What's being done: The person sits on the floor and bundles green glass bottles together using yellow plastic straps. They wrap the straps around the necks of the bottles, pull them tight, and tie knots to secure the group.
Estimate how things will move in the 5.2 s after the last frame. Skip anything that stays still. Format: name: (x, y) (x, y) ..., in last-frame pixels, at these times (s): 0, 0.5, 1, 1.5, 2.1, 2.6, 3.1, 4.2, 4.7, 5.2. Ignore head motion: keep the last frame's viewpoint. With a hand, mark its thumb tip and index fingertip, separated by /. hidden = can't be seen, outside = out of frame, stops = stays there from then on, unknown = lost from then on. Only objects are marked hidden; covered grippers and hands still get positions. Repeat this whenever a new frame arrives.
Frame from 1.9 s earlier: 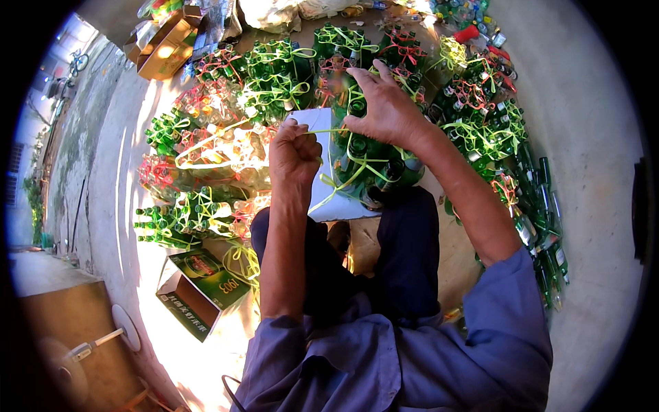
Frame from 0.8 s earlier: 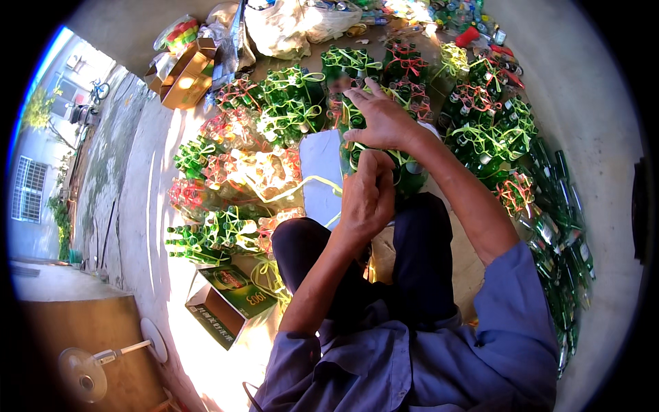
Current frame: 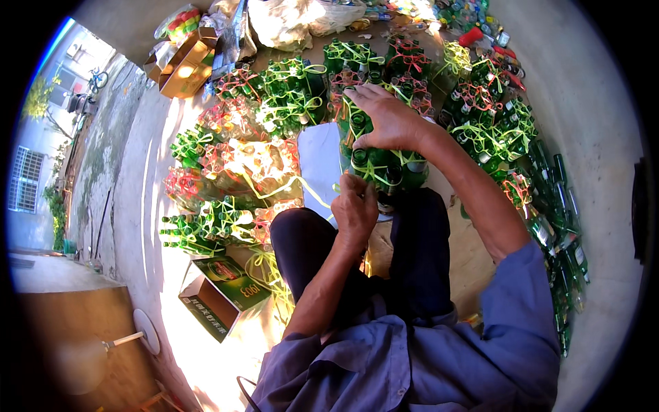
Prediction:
yellow plastic strap: (355, 173) (369, 175) (372, 171) (371, 170) (374, 173) (376, 169) (376, 170) (375, 166) stops
bundle of green glass bottles: (383, 149) (379, 145) (377, 145) (378, 145) (369, 155) (364, 154) (368, 149) (377, 144) stops
left hand: (370, 184)/(360, 184) (372, 178)/(362, 189) (373, 176)/(366, 187) (375, 175)/(376, 187) (388, 179)/(388, 169) (386, 178)/(386, 168) (387, 180)/(387, 173) (385, 180)/(383, 174) stops
right hand: (360, 143)/(349, 89) (390, 154)/(385, 122) (385, 152)/(383, 129) (383, 157)/(383, 132) (380, 139)/(372, 128) (382, 142)/(373, 135) (383, 139)/(380, 133) (411, 132)/(409, 124) (403, 130)/(404, 134) (408, 137)/(412, 135)

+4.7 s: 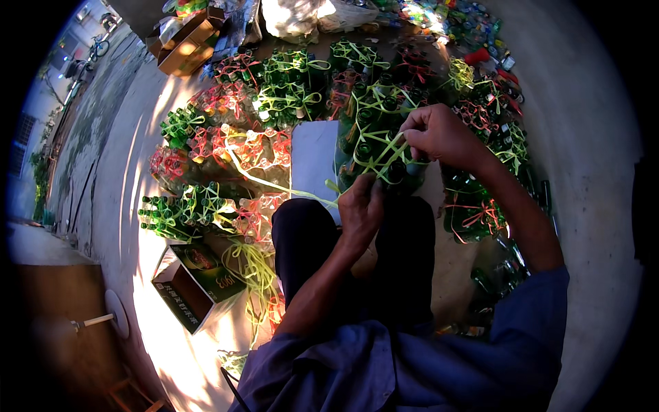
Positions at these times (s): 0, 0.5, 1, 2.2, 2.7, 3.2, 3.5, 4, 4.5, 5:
yellow plastic strap: (375, 167) (376, 167) (375, 168) (372, 166) (371, 166) (368, 168) (366, 171) (361, 186) (360, 199) (372, 195)
bundle of green glass bottles: (379, 144) (379, 140) (381, 140) (394, 144) (392, 145) (390, 143) (386, 143) (384, 149) stops
left hand: (378, 183)/(376, 180) (378, 182)/(377, 181) (377, 182)/(376, 181) (370, 184)/(374, 186) (367, 183)/(372, 186) (368, 183)/(371, 186) (365, 187)/(368, 188) (354, 210)/(358, 207) (348, 232)/(349, 235) (365, 226)/(365, 234)
right hand: (407, 136)/(407, 141) (411, 144)/(416, 143) (417, 138)/(412, 132) (409, 142)/(412, 135) (408, 137)/(412, 131) (409, 137)/(414, 133) (414, 140)/(408, 136) (408, 139)/(400, 129) (412, 134)/(421, 107) (378, 193)/(430, 144)

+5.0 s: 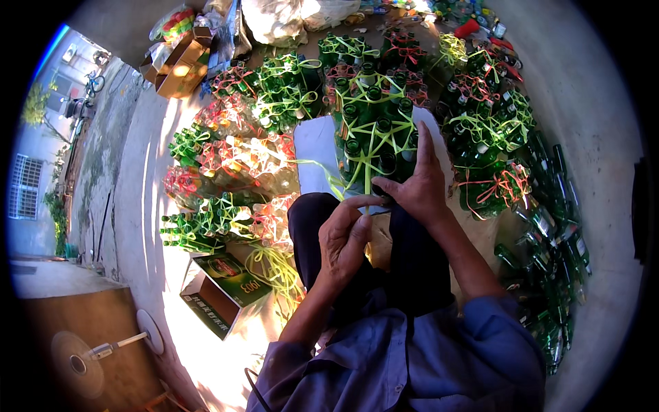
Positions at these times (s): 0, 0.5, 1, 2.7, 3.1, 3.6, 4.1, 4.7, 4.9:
yellow plastic strap: (368, 183) (371, 188) (385, 185) (388, 170) (380, 174) (376, 178) (378, 176) (384, 173) (387, 171)
bundle of green glass bottles: (377, 139) (378, 135) (383, 132) (393, 134) (398, 130) (390, 130) (385, 129) (379, 127) (378, 126)
left hand: (365, 214)/(367, 222) (369, 209)/(374, 223) (387, 211)/(388, 224) (378, 205)/(378, 185) (371, 157)/(380, 136) (371, 153)/(379, 138) (374, 163)/(383, 141) (378, 142)/(383, 141) (378, 140)/(385, 139)
right hand: (378, 180)/(421, 123) (385, 170)/(422, 111) (395, 169)/(421, 106) (393, 184)/(382, 190) (381, 186)/(375, 191) (379, 198)/(382, 203) (390, 170)/(392, 180) (395, 167)/(402, 173) (396, 168)/(407, 172)

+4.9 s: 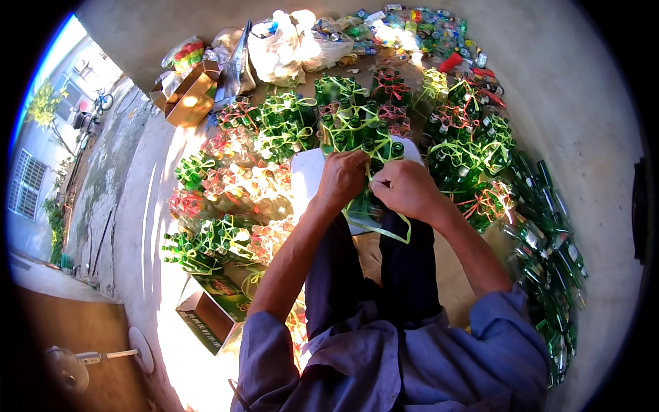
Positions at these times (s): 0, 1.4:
right hand: (375, 182)/(385, 186) (376, 151)/(381, 154)

